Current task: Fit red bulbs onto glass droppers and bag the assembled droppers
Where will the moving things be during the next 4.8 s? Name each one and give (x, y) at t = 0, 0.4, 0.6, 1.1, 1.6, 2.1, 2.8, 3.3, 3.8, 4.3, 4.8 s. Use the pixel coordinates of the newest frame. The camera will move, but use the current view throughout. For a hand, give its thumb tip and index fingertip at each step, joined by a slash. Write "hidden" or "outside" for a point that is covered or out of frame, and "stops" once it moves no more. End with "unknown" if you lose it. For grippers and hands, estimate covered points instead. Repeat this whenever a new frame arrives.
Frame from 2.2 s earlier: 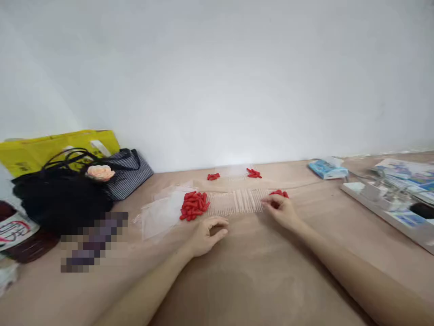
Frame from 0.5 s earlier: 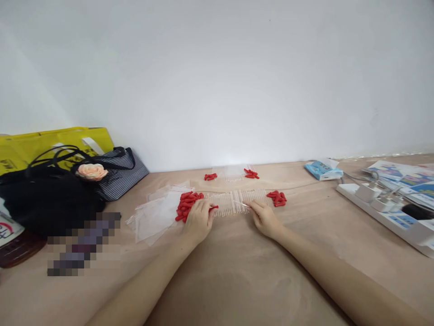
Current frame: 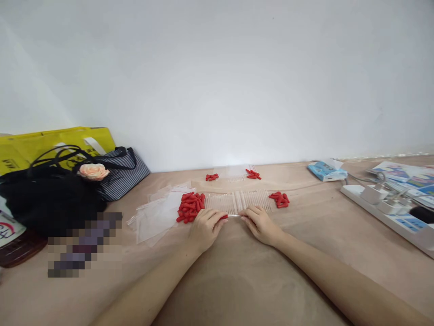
clear glass dropper tube: (235, 216) (235, 215) (235, 218) (237, 218) (237, 219) (239, 222) (238, 221) (238, 223) (238, 220) (267, 193) (271, 201)
red rubber bulb: (223, 217) (223, 215) (223, 217) (227, 219) (227, 220) (230, 222) (229, 222) (231, 224) (230, 220) (260, 186) (266, 190)
left hand: (226, 220)/(227, 217) (225, 217)/(229, 214) (225, 219)/(228, 218) (228, 220)/(230, 219) (227, 219)/(230, 220) (230, 223)/(231, 225) (231, 224)/(234, 220) (232, 227)/(236, 224) (231, 222)/(231, 223) (226, 220)/(227, 202) (226, 220)/(229, 207)
right hand: (244, 218)/(238, 217) (241, 221)/(238, 221) (241, 223)/(236, 221) (245, 220)/(239, 220) (245, 222)/(239, 221) (246, 220)/(241, 222) (244, 222)/(236, 219) (242, 224)/(235, 224) (243, 222)/(237, 219) (269, 196)/(268, 199) (272, 198)/(272, 197)

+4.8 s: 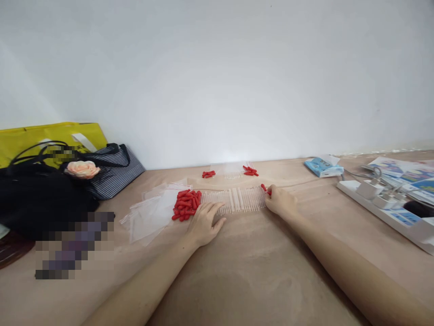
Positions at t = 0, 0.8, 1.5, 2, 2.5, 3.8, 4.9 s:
clear glass dropper tube: hidden hidden hidden hidden (227, 208) (228, 219) (229, 220)
left hand: (222, 219)/(226, 205) (220, 210)/(221, 212) (233, 197)/(225, 195) (234, 198)/(228, 194) (221, 210)/(223, 211) (223, 220)/(227, 219) (226, 222)/(229, 223)
right hand: (269, 195)/(269, 194) (272, 189)/(274, 188) (274, 189)/(272, 188) (247, 207)/(242, 209) (250, 221)/(247, 220) (239, 223)/(236, 223) (239, 224)/(236, 224)

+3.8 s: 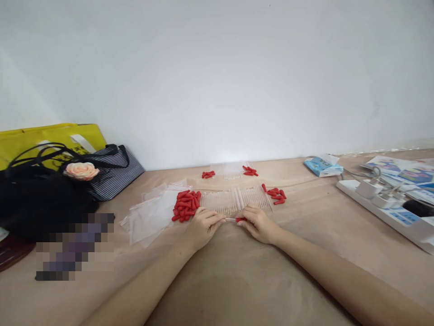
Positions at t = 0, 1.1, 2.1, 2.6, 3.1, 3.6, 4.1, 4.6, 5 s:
clear glass dropper tube: (229, 219) (230, 221) (231, 220) (230, 222) (229, 219) (237, 208) (273, 196) (272, 200) (272, 200)
red rubber bulb: (241, 219) (242, 221) (241, 219) (240, 221) (241, 218) (245, 196) (268, 183) (267, 186) (267, 186)
left hand: (223, 221)/(227, 219) (226, 222)/(229, 223) (227, 222)/(230, 221) (228, 223)/(231, 226) (227, 221)/(230, 223) (229, 226)/(233, 218) (229, 223)/(232, 223) (229, 207)/(228, 206) (238, 196)/(234, 195)
right hand: (239, 223)/(236, 224) (239, 225)/(236, 225) (239, 221)/(235, 219) (238, 224)/(236, 225) (238, 224)/(234, 217) (241, 201)/(239, 194) (268, 186)/(269, 182) (276, 186)/(276, 187) (274, 194)/(273, 193)

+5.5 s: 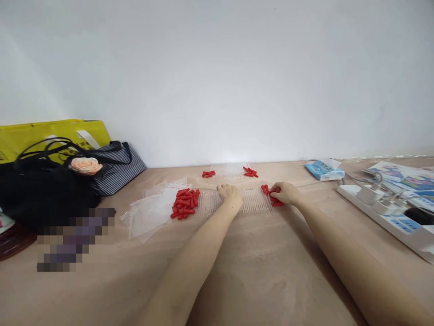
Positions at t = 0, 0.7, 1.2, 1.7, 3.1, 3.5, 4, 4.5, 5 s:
clear glass dropper tube: hidden (222, 211) (222, 212) (224, 214) (225, 218) stops
red rubber bulb: hidden (274, 192) (236, 213) (235, 214) (234, 219) (239, 216) (239, 218) stops
left hand: (237, 198)/(235, 196) (212, 215)/(221, 211) (213, 215)/(219, 214) (213, 216)/(222, 214) (221, 218)/(224, 221) (223, 219)/(225, 218) (223, 218)/(223, 220) (224, 220)/(226, 223) (224, 219)/(227, 222)
right hand: (274, 195)/(271, 194) (273, 190)/(273, 190) (238, 215)/(231, 214) (234, 217)/(227, 214) (233, 221)/(227, 220) (236, 220)/(232, 216) (234, 223)/(231, 220) stops

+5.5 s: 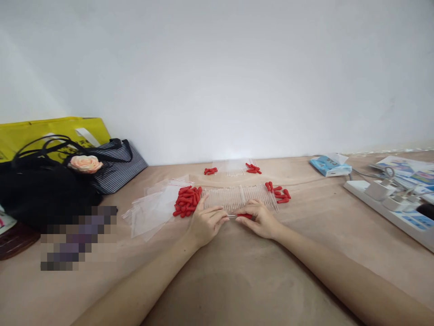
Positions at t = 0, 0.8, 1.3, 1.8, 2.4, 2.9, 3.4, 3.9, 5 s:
clear glass dropper tube: (230, 216) (231, 216) (230, 216) (231, 215) (273, 190) (275, 197) stops
red rubber bulb: (245, 216) (245, 214) (243, 212) (244, 213) (270, 176) (270, 183) stops
red rubber bulb: hidden hidden hidden hidden hidden hidden hidden (284, 194) (240, 210)
left hand: (228, 217)/(228, 219) (228, 218)/(228, 220) (227, 218)/(227, 221) (229, 218)/(228, 221) (226, 215)/(227, 210) (228, 216)/(228, 215) (242, 197)/(234, 196) (246, 191)/(239, 188) (226, 212)/(229, 212)
right hand: (237, 220)/(233, 217) (238, 219)/(236, 217) (236, 218)/(235, 215) (236, 218)/(236, 216) (263, 180)/(267, 167) (268, 186)/(272, 175) (288, 200)/(285, 196) (288, 204)/(283, 202) (237, 213)/(233, 212)

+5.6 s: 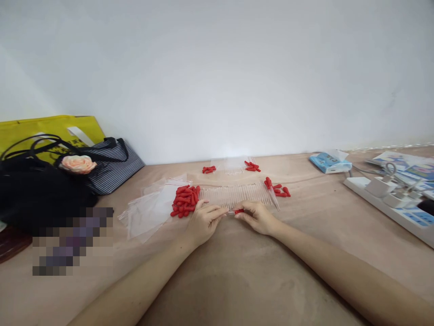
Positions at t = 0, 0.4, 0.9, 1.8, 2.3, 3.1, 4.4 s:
red rubber bulb: (239, 211) (239, 214) (241, 214) (241, 212) (243, 213) (243, 211) (237, 195)
left hand: (223, 213)/(230, 212) (224, 215)/(231, 214) (226, 216)/(232, 215) (227, 215)/(230, 212) (227, 216)/(228, 218) (228, 216)/(229, 217) (229, 212)/(228, 226)
right hand: (237, 214)/(233, 216) (237, 216)/(233, 219) (237, 218)/(235, 219) (238, 215)/(233, 213) (237, 217)/(233, 217) (237, 218)/(234, 214) (229, 205)/(230, 208)

